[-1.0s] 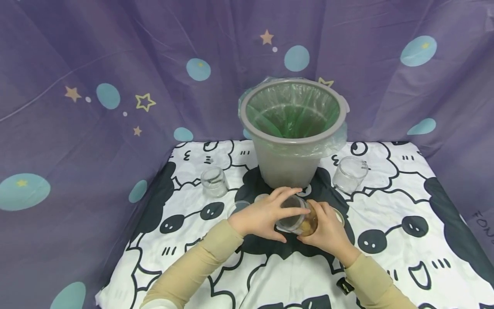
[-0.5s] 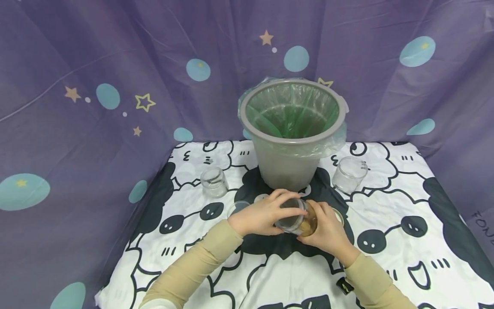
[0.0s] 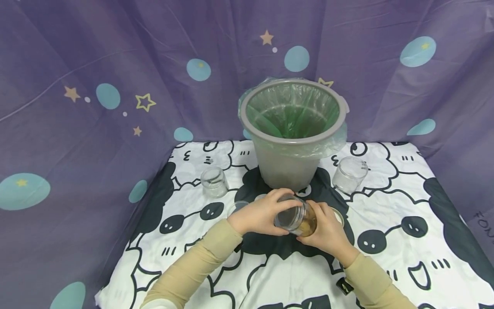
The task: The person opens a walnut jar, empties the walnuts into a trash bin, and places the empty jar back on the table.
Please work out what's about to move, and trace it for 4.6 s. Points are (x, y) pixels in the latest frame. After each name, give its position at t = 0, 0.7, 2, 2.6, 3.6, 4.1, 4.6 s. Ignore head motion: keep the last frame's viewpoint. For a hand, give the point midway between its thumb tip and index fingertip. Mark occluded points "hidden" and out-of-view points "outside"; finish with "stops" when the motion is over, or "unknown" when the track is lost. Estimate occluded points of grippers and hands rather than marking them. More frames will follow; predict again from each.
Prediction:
large clear plastic jar: (303, 219) (305, 210) (338, 201) (342, 200) (345, 201) stops
clear plastic jar lid: (288, 213) (280, 208) (285, 203) (284, 204) (283, 213) stops
bunch of walnuts: (307, 225) (310, 217) (336, 207) (341, 206) stops
left hand: (289, 220) (279, 207) (281, 199) (280, 202) (276, 211) (276, 213) (272, 206)
right hand: (296, 221) (301, 215) (329, 204) (334, 203) (337, 203) stops

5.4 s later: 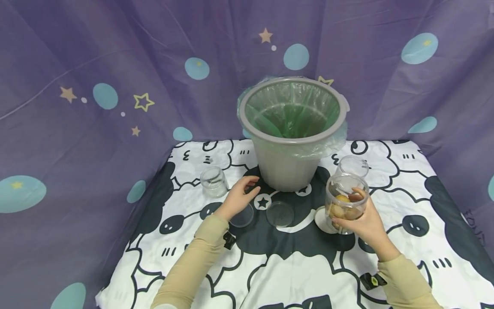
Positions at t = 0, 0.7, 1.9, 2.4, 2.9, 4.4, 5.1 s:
large clear plastic jar: (346, 202) (348, 203) (353, 196) (364, 179) (379, 152) (359, 106) (348, 105)
bunch of walnuts: (344, 207) (347, 208) (351, 202) (361, 186) (376, 160) (370, 114) (363, 108)
left hand: (254, 183) (244, 152) (269, 143) stops
right hand: (337, 203) (339, 204) (343, 199) (356, 181) (371, 157) (362, 109) (354, 104)

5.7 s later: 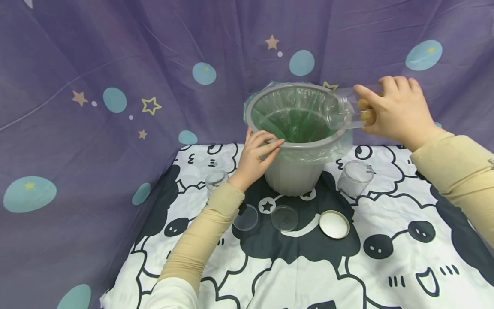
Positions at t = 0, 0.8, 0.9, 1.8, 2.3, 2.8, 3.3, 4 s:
large clear plastic jar: (351, 109) (346, 107) (345, 107) (344, 109) (344, 109) (344, 109) (347, 100) (358, 103)
bunch of walnuts: (367, 112) (346, 112) (336, 117) (334, 119) (308, 136) hidden hidden hidden
right hand: (357, 104) (347, 106) (345, 107) (342, 110) (342, 110) (342, 110) (350, 100) (360, 108)

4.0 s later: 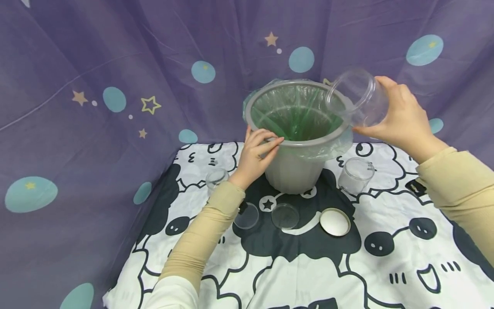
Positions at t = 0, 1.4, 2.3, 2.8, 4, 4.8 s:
large clear plastic jar: (357, 100) (376, 151) (394, 176) (406, 179) (399, 173) (399, 177)
right hand: (360, 104) (372, 150) (392, 174) (404, 179) (398, 174) (396, 178)

